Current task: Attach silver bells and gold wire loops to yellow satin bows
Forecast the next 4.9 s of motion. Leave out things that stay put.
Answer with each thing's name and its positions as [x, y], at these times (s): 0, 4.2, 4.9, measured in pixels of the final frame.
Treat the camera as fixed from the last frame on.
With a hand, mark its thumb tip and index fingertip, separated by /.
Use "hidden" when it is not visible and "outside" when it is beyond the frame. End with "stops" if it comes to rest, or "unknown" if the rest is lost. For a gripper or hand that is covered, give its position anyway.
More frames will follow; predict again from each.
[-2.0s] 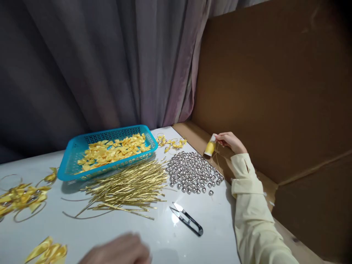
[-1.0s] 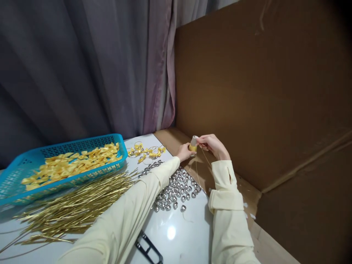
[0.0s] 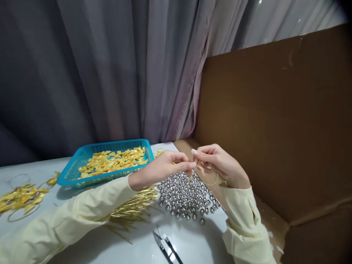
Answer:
needle with yellow thread: [194, 158] [125, 241] [132, 239]
left hand: [196, 164]/[193, 176] outside outside
right hand: [193, 153]/[196, 167] [137, 248]/[123, 246] [136, 243]/[133, 251]

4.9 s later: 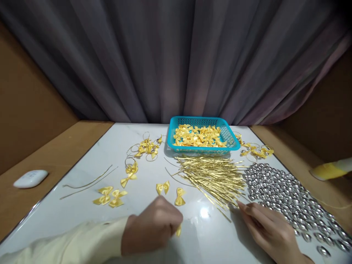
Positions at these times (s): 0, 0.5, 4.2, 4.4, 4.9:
needle with yellow thread: [238, 203] [236, 206] hidden [232, 214] [226, 219]
yellow satin bow: [180, 197] [180, 197] [180, 197] [180, 197] [199, 199]
yellow satin bow: [128, 179] hidden [143, 181] [158, 187] [166, 186]
left hand: [167, 226]/[162, 237] [155, 195]/[156, 208] [143, 185]/[139, 183] [154, 186]/[153, 188] [194, 198]/[198, 194]

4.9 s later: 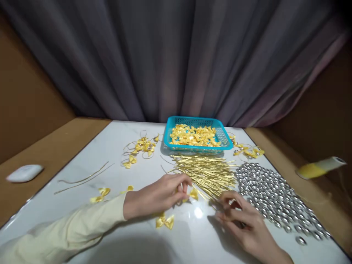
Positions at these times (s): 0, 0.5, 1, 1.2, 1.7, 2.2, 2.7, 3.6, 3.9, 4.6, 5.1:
needle with yellow thread: [217, 213] [217, 213] [216, 215] [216, 216] [216, 217] [216, 212] [215, 209] [215, 212] [218, 216] [242, 213] [259, 256]
yellow satin bow: [192, 195] [213, 208] [215, 208] [216, 211] [213, 214] [210, 218] [210, 220] [208, 222] [209, 222] [218, 208] [214, 196]
left hand: [188, 193]/[191, 189] [211, 205]/[216, 209] [210, 210]/[216, 206] [210, 209]/[214, 211] [210, 217]/[210, 214] [208, 217]/[206, 212] [206, 217]/[204, 216] [204, 217]/[201, 219] [201, 206]/[201, 214] [219, 211]/[217, 212] [220, 204]/[213, 199]
right hand: [223, 216]/[225, 228] [222, 216]/[224, 227] [222, 218]/[219, 229] [222, 218]/[222, 231] [220, 219]/[221, 233] [221, 218]/[225, 234] [222, 221]/[226, 235] [220, 226]/[215, 228] [224, 222]/[225, 225] [246, 219]/[244, 221] [265, 261]/[260, 260]

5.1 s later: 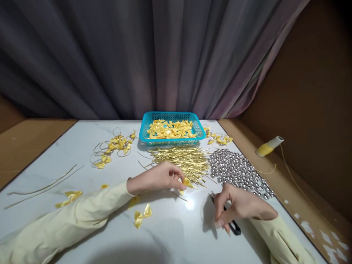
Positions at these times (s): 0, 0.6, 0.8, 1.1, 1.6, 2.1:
needle with yellow thread: [215, 223] [194, 189] [194, 188] [194, 186] [194, 187] [194, 190]
yellow satin bow: [185, 184] [183, 192] [181, 196] [183, 191] [185, 195] [185, 198]
left hand: [187, 189]/[184, 187] [186, 185]/[188, 189] [188, 188]/[186, 191] [187, 190]/[184, 185] [190, 197]/[190, 194] [189, 199]/[189, 198]
right hand: [218, 226]/[216, 227] [200, 191]/[195, 189] [197, 188]/[195, 196] [198, 187]/[195, 189] [200, 189]/[198, 195] [198, 189]/[198, 196]

